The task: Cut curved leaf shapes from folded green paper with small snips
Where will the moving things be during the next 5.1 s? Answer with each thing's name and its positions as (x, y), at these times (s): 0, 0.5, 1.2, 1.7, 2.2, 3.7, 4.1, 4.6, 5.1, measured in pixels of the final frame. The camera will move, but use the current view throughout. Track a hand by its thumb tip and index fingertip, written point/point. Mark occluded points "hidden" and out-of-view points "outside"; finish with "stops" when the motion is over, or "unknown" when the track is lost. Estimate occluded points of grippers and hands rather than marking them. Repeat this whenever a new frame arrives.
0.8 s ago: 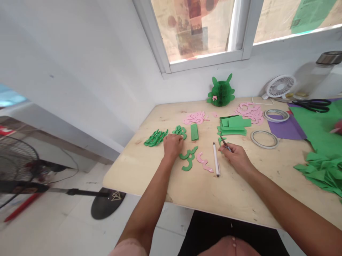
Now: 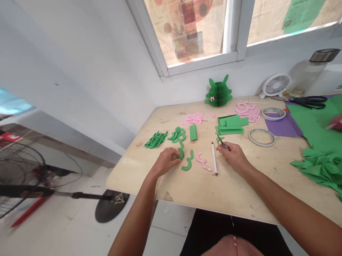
curvy green paper cutout: (181, 150) (179, 136) (186, 133) (186, 133) (186, 133) hidden hidden hidden hidden
curvy green paper cutout: (189, 161) (189, 161) (190, 161) (189, 160) (187, 160) (187, 131) hidden hidden hidden
left hand: (179, 161)/(179, 159) (177, 144)/(176, 143) (188, 168)/(187, 163) (183, 168)/(183, 167) (181, 168)/(182, 166) (187, 135)/(184, 133) (194, 136)/(192, 133) (195, 138)/(195, 137) (197, 137)/(193, 136)

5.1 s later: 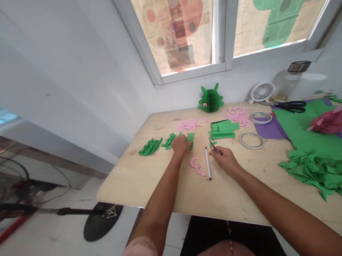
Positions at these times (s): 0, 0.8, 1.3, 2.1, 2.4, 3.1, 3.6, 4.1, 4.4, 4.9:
small dark snips: (216, 149) (223, 142) (221, 143) (218, 144) (215, 145) (213, 151) stops
folded green paper strip with drawn curves: (191, 140) (200, 136) (212, 144) (201, 141) (201, 141) (199, 142) stops
left hand: (190, 142)/(187, 142) (203, 140)/(201, 140) (216, 148)/(213, 148) (204, 139)/(202, 143) (203, 139)/(202, 143) (203, 138)/(201, 143) (206, 140)/(204, 145) stops
right hand: (210, 151)/(211, 156) (216, 145)/(216, 148) unknown

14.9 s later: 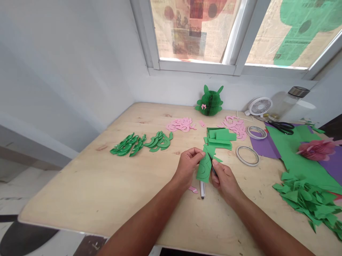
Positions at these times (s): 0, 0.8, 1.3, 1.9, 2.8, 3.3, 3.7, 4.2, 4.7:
small dark snips: (212, 165) (213, 165) (212, 165) (214, 165) (213, 162) (214, 160) (214, 160) stops
folded green paper strip with drawn curves: (205, 166) (207, 167) (207, 166) (208, 169) (209, 171) (209, 173) (210, 173) stops
right hand: (213, 159)/(216, 179) (214, 159)/(217, 177) (212, 160)/(215, 177) (213, 160)/(215, 174) (213, 160)/(216, 174) (214, 160)/(216, 174) (214, 159)/(216, 174) (216, 159)/(216, 174) (216, 158)/(213, 170)

